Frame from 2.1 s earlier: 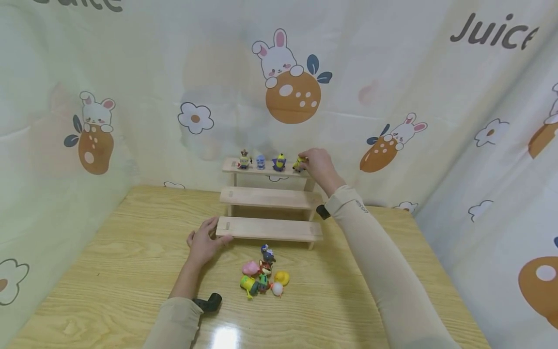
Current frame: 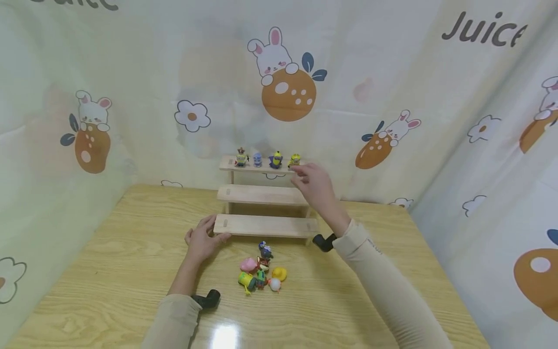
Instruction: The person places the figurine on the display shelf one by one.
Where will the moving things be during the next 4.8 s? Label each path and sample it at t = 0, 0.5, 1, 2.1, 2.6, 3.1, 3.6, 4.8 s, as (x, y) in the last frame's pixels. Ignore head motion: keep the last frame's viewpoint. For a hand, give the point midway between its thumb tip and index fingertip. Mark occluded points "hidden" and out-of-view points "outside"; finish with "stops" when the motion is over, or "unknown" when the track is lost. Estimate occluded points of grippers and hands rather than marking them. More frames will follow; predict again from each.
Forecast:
pink pig figurine: (248, 265) (248, 265) (246, 265) (239, 262) (238, 261) hidden hidden (240, 219)
right hand: (298, 174) (264, 232) (252, 262) (244, 249) (244, 249) (247, 258) (247, 259) (246, 217)

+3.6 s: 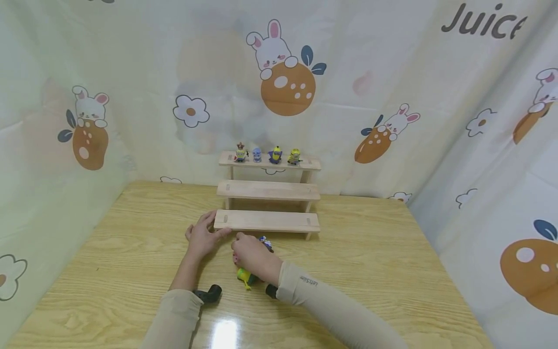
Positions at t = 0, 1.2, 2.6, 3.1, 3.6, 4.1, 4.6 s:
pink pig figurine: hidden (241, 215) (239, 187) stops
right hand: (247, 254) (247, 213) (246, 185) (246, 185) (245, 199) (248, 263) (249, 277)

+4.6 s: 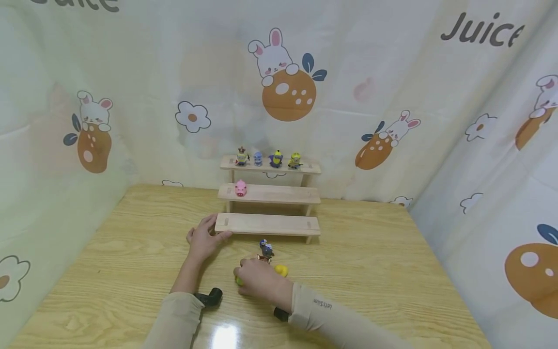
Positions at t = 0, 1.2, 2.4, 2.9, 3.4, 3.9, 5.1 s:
yellow-green minion figurine with goggles: (240, 279) (244, 266) (256, 217) (265, 191) (262, 188) stops
right hand: (250, 281) (250, 265) (264, 213) (271, 187) stops

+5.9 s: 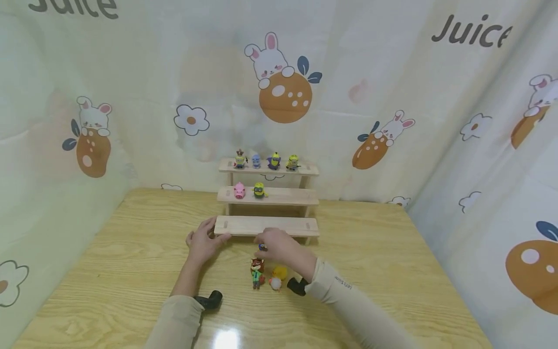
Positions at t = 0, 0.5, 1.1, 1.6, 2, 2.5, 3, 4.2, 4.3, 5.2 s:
fox figurine in green shirt: (257, 272) (257, 272) (256, 270) (258, 268) (261, 251) (278, 197) (279, 184) stops
right hand: (264, 245) (262, 264) (262, 262) (263, 261) (269, 243) (285, 193) (286, 179) stops

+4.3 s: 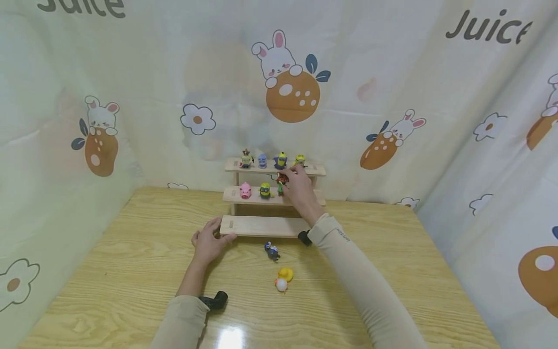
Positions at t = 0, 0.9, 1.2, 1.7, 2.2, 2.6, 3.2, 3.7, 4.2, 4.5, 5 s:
right hand: (291, 178) (291, 177) (291, 187) (279, 243) (283, 253) (280, 250) (280, 253) (279, 255) (272, 248) (270, 252) (269, 253)

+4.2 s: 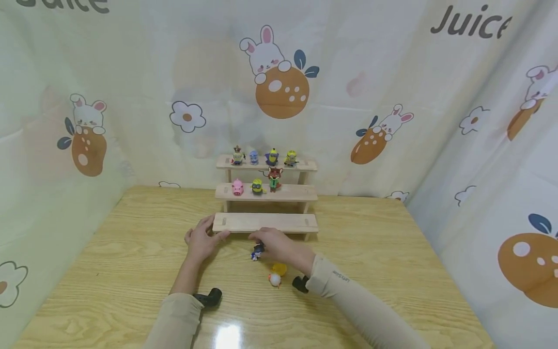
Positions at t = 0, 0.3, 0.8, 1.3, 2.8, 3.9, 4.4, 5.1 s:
dark blue and white figurine: (257, 251) (255, 252) (255, 251) (260, 251) (295, 186) stops
right hand: (264, 244) (263, 248) (262, 249) (266, 249) (302, 184) (302, 179) (302, 179) (302, 186)

